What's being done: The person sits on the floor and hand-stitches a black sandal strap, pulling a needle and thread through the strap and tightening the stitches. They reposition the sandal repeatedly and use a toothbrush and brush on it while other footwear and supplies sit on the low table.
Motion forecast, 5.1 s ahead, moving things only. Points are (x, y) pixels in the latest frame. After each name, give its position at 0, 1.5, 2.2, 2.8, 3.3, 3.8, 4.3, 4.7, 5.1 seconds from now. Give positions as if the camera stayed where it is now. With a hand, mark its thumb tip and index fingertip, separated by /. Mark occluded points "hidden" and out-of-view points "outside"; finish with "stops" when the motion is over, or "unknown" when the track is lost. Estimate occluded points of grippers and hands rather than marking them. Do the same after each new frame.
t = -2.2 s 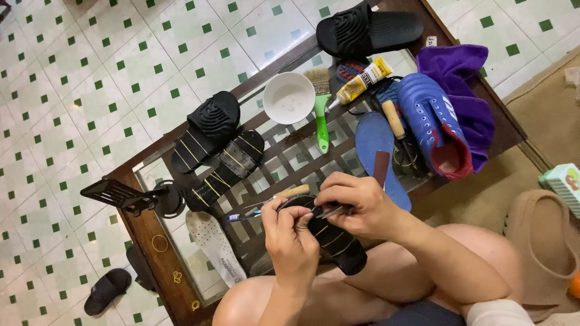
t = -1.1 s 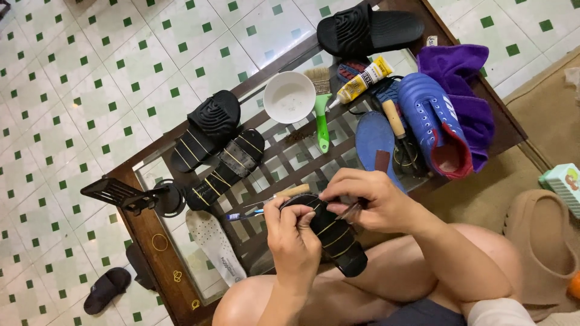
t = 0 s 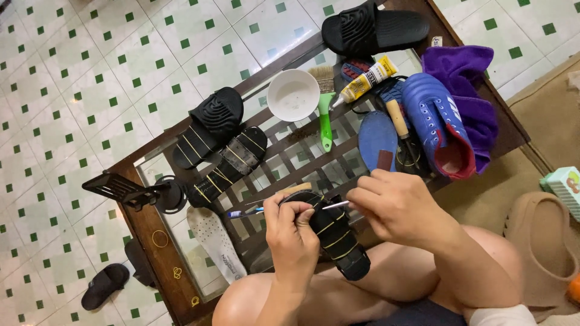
right hand: (356, 204)/(354, 200) (363, 202)/(357, 198) (366, 205)/(356, 198) (359, 202)/(352, 199) (358, 206)/(354, 202) (370, 202)/(360, 197) (360, 201)/(353, 197) (360, 198)/(353, 196) (349, 203)/(344, 198)

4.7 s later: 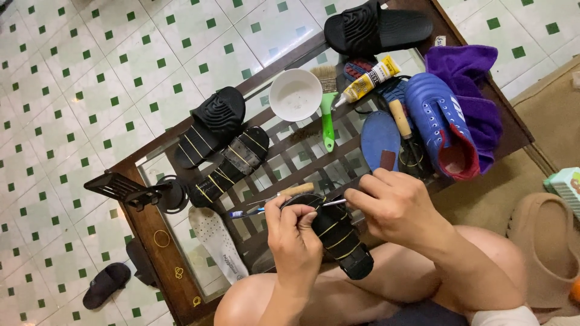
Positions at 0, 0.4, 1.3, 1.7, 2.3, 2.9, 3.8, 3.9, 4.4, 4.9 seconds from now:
metal tweezers: (337, 203) (331, 208) (347, 211) (343, 209) (336, 206) (337, 207) (335, 206) (333, 206) (340, 198) (335, 203)
left hand: (308, 215)/(310, 211) (315, 214)/(314, 212) (325, 217)/(317, 214) (321, 216)/(312, 213) (321, 217)/(313, 215) (317, 213)/(307, 212) (323, 216)/(315, 213) (320, 216)/(313, 211) (315, 214)/(309, 214) (316, 213)/(313, 213)
right hand: (361, 199)/(353, 197) (349, 204)/(345, 199) (377, 214)/(366, 205) (370, 217)/(355, 196) (363, 212)/(348, 197) (356, 210)/(350, 196) (360, 211)/(350, 190) (361, 210)/(348, 191) (354, 202)/(354, 189) (351, 205)/(347, 187)

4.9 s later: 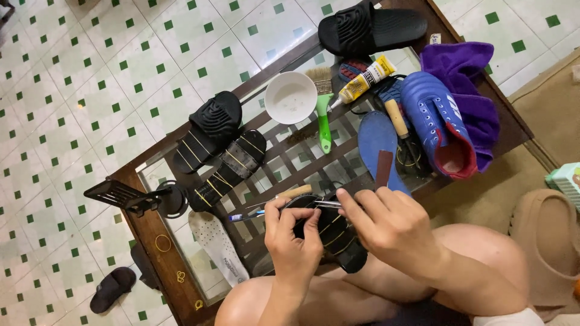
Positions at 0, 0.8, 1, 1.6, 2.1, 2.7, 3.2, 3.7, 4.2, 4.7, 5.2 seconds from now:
metal tweezers: (331, 205) (331, 198) (341, 196) (328, 205) (330, 201) (328, 204) (327, 204) (327, 203) (323, 203) (332, 195) (328, 200)
right hand: (347, 206)/(342, 188) (347, 202)/(341, 194) (359, 202)/(354, 191) (340, 209)/(338, 193) (346, 203)/(342, 195) (339, 207)/(341, 194) (342, 204)/(340, 194) (337, 206)/(339, 189) (336, 206)/(333, 192) (345, 200)/(343, 193) (338, 202)/(340, 191)

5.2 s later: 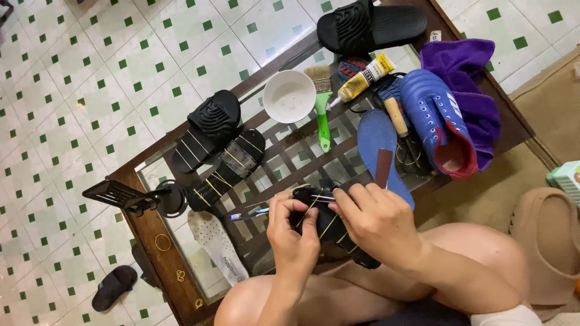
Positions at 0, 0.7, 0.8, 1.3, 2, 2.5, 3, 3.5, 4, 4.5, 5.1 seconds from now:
black sandal wrapped in yellow rubber bands: (333, 226) (340, 227) (340, 228) (339, 230) (343, 241) (344, 247) (340, 246) (344, 248) (336, 257) (332, 255) (330, 255)
metal tweezers: (325, 198) (340, 191) (335, 195) (328, 198) (356, 172) (347, 192) (345, 195) (349, 180) (395, 134) (393, 145) (359, 176)
black shoelace: (304, 189) (298, 188) (299, 188) (296, 186) (331, 171) (320, 171) (319, 172) (326, 169) (363, 158) (351, 158) (334, 170)
left hand: (314, 213)/(305, 211) (313, 212)/(306, 209) (313, 212)/(306, 210) (314, 212)/(307, 212) (328, 213)/(316, 210) (333, 217)/(321, 211) (332, 218)/(322, 215) (333, 218)/(323, 215) (325, 227)/(319, 217) (319, 223)/(309, 216) (316, 218)/(303, 212)
right hand: (336, 200)/(338, 189) (353, 194)/(353, 183) (348, 198)/(347, 186) (340, 199)/(339, 184) (364, 173)/(357, 174) (360, 189)/(361, 185) (354, 195)/(358, 192) (360, 177)/(358, 183) (404, 140)/(398, 134) (408, 151)/(407, 144) (376, 175)/(367, 168)

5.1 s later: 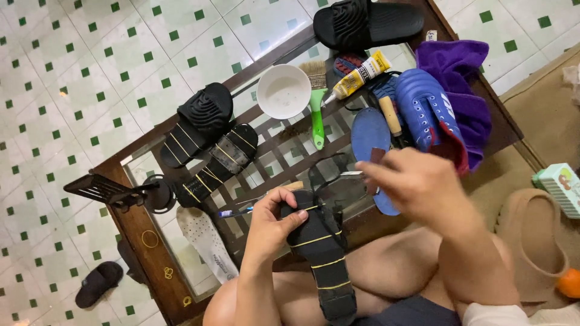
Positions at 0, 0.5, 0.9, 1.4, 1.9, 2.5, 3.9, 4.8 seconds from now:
black sandal wrapped in yellow rubber bands: (323, 254) (319, 254) (321, 253) (322, 260) (319, 263) (300, 263) (302, 263) (307, 260)
metal tweezers: (353, 175) (332, 188) (326, 185) (400, 120) (467, 81) (437, 132) (333, 186) (324, 181)
black shoelace: (328, 168) (320, 168) (318, 170) (351, 158) (383, 142) (346, 152) stops
left hand: (308, 217)/(296, 210) (306, 217)/(291, 210) (307, 216)/(293, 209) (309, 222)/(299, 213) (311, 229)/(303, 219) (289, 229)/(278, 220) (300, 228)/(286, 222) (300, 224)/(288, 218)
right hand: (371, 174)/(361, 167) (363, 179)/(331, 174) (360, 179)/(329, 171) (417, 125)/(409, 116) (476, 90)/(476, 85) (458, 141)/(454, 128) (371, 177)/(339, 171) (358, 180)/(333, 171)

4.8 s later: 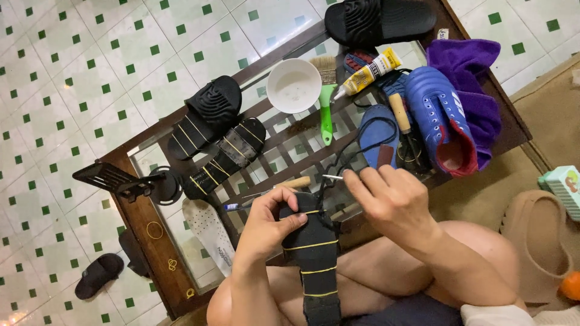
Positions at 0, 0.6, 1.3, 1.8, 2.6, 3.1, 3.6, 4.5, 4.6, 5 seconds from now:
black sandal wrapped in yellow rubber bands: (314, 256) (309, 263) (306, 263) (297, 261) (302, 261) (302, 264) (303, 256) (304, 261) (304, 262) (310, 262)
metal tweezers: (334, 177) (395, 123) (495, 84) (443, 138) (322, 195) (437, 105) (411, 161) (324, 209) (316, 204) (326, 175)
black shoelace: (355, 149) (362, 147) (379, 152) (362, 152) (363, 153) (371, 136) (360, 139) stops
left hand: (308, 220)/(296, 215) (303, 229)/(296, 220) (299, 229)/(293, 221) (287, 227)/(276, 219) (302, 227)/(288, 222) (296, 230)/(288, 222) (292, 224)/(280, 218) (291, 222)/(271, 222) (294, 221)/(275, 222) (300, 218)/(287, 216)
right hand: (369, 176)/(343, 167) (421, 136)/(410, 120) (499, 98)/(502, 84) (466, 153)/(463, 133) (351, 192)/(329, 185) (454, 116)/(449, 102) (437, 173)/(426, 153) (334, 198)/(328, 215) (329, 201)/(324, 215) (313, 195)/(321, 198)

